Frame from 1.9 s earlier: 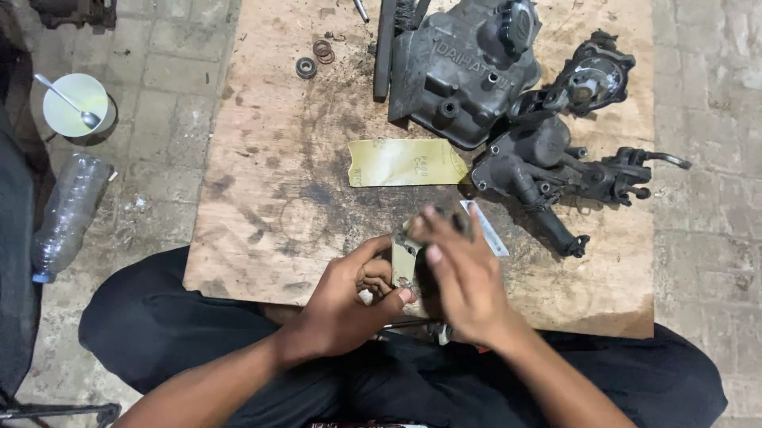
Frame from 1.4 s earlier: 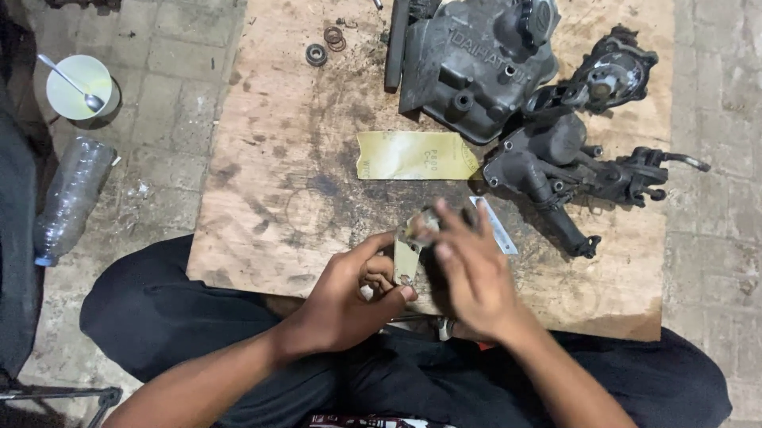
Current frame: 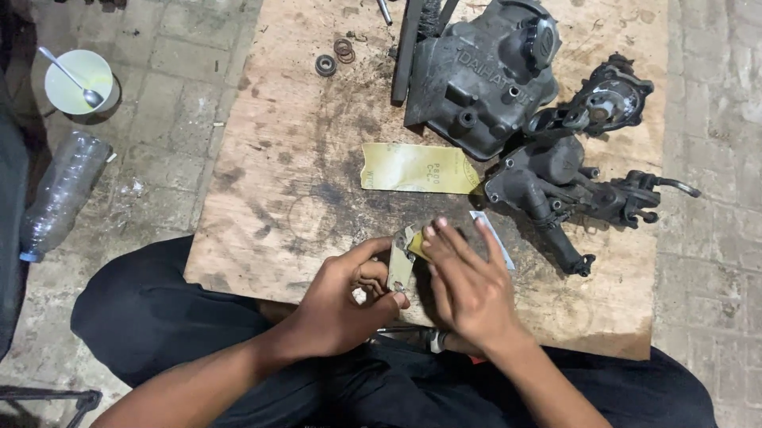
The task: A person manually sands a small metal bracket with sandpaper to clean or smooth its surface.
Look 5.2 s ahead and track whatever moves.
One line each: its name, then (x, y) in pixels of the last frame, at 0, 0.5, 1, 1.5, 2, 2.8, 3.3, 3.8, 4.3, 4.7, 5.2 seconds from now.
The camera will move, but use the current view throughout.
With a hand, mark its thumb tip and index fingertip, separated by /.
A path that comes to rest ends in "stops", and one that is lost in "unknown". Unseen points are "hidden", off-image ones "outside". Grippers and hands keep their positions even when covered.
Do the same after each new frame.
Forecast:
small folded piece of yellow sandpaper: (419, 245) (434, 224) (421, 241) (415, 249) (428, 234) (422, 235) (410, 255) (422, 240) (426, 237) (416, 245) (419, 243)
left hand: (400, 302)/(405, 248) (399, 301)/(403, 247) (401, 301)/(404, 241) (400, 301)/(407, 243) (402, 299)/(403, 243) (403, 299)/(404, 242) (400, 300)/(411, 244) (401, 302)/(413, 246) (411, 303)/(421, 248) (404, 305)/(421, 252) (398, 304)/(406, 248)
right hand: (435, 263)/(426, 245) (452, 245)/(443, 229) (436, 264)/(423, 247) (433, 266)/(420, 253) (432, 265)/(432, 224) (418, 281)/(427, 218) (408, 320)/(408, 240) (421, 301)/(427, 219) (425, 300)/(430, 212) (418, 298)/(418, 222) (427, 276)/(433, 220)

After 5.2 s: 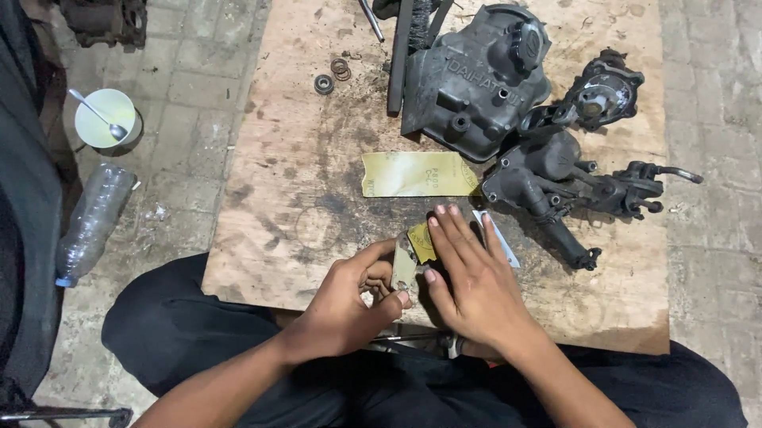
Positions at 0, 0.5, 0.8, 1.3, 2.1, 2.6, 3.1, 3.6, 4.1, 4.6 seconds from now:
small folded piece of yellow sandpaper: (421, 241) (421, 244) (422, 242) (410, 263) (429, 237) (412, 253) (420, 244) (416, 240) (401, 268) (434, 229)
right hand: (431, 273)/(434, 219) (428, 274)/(425, 246) (436, 262)/(428, 248) (439, 274)/(418, 266) (450, 244)/(438, 235) (436, 260)/(418, 257) (446, 254)/(430, 242) (432, 251)/(424, 245) (422, 269)/(409, 260) (455, 240)/(438, 230)

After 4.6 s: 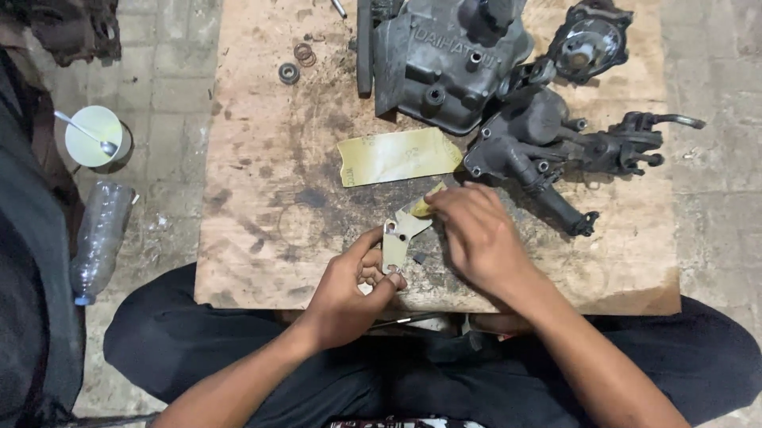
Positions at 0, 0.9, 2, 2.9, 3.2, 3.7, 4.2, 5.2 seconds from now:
small folded piece of yellow sandpaper: (424, 206) (394, 247) (464, 227) (449, 275) (444, 276) (484, 204) (415, 220) (421, 212)
right hand: (447, 215)/(428, 206) (420, 251)/(400, 241) (481, 217)/(467, 196) (462, 276)/(434, 219) (456, 272)/(429, 211) (487, 201)/(483, 169) (437, 233)/(426, 225) (442, 222)/(431, 215)

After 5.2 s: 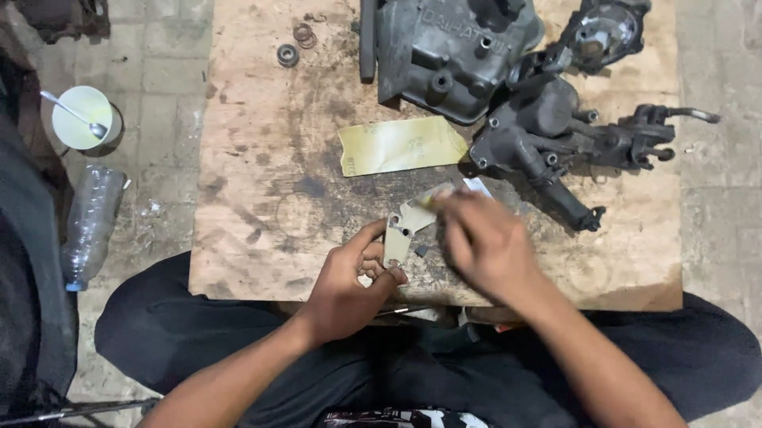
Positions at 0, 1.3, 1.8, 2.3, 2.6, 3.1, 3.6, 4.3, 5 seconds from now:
small folded piece of yellow sandpaper: (427, 201) (406, 222) (426, 198) (408, 219) (401, 231) (434, 191) (404, 233) (404, 229) (397, 231)
right hand: (448, 212)/(437, 204) (428, 245)/(417, 230) (442, 212)/(435, 204) (431, 235)/(419, 230) (418, 244)/(407, 238) (452, 201)/(444, 196) (418, 256)/(412, 237) (419, 244)/(409, 228) (412, 245)/(401, 238)

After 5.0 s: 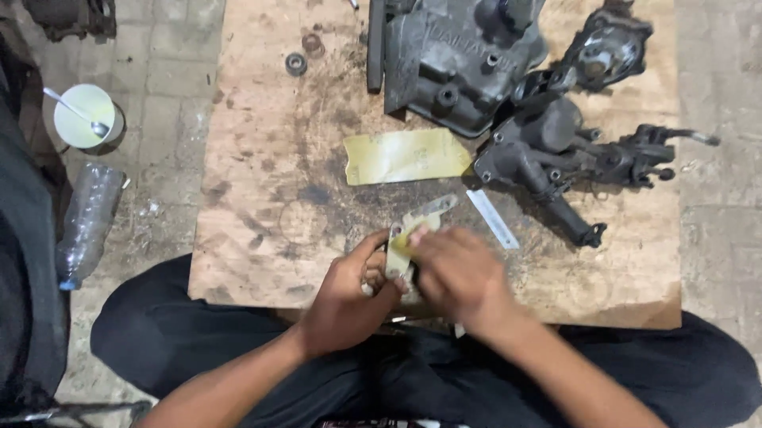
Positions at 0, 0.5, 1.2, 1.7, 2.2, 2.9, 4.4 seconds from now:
small folded piece of yellow sandpaper: (402, 241) (440, 199) (430, 199) (391, 240) (427, 198) (437, 202) (425, 229)
right hand: (418, 256)/(406, 248) (456, 218)/(448, 208) (449, 214)/(439, 207) (406, 256)/(391, 248) (450, 214)/(437, 206) (456, 217)/(445, 207) (454, 240)/(433, 237)

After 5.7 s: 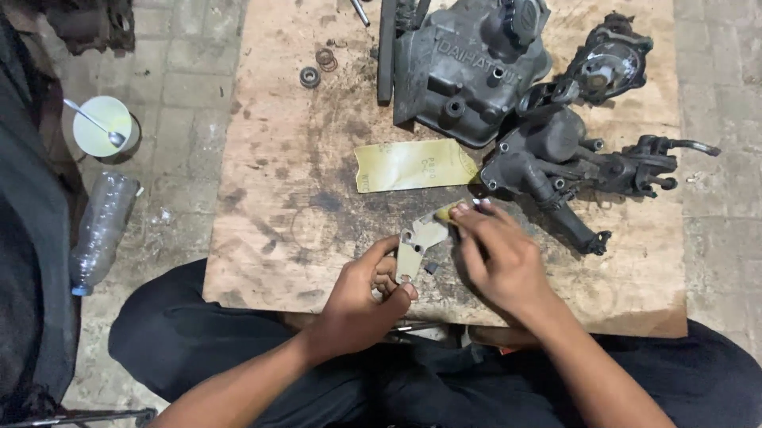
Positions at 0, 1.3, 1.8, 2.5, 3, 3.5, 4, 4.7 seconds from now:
small folded piece of yellow sandpaper: (445, 214) (418, 249) (447, 215) (448, 216) (411, 248) (440, 215) (444, 212) (448, 213)
right hand: (469, 230)/(459, 216) (440, 259)/(429, 256) (462, 228)/(456, 216) (466, 223)/(456, 212) (430, 266)/(423, 252) (451, 233)/(441, 218) (458, 226)/(444, 218) (464, 220)/(455, 209)

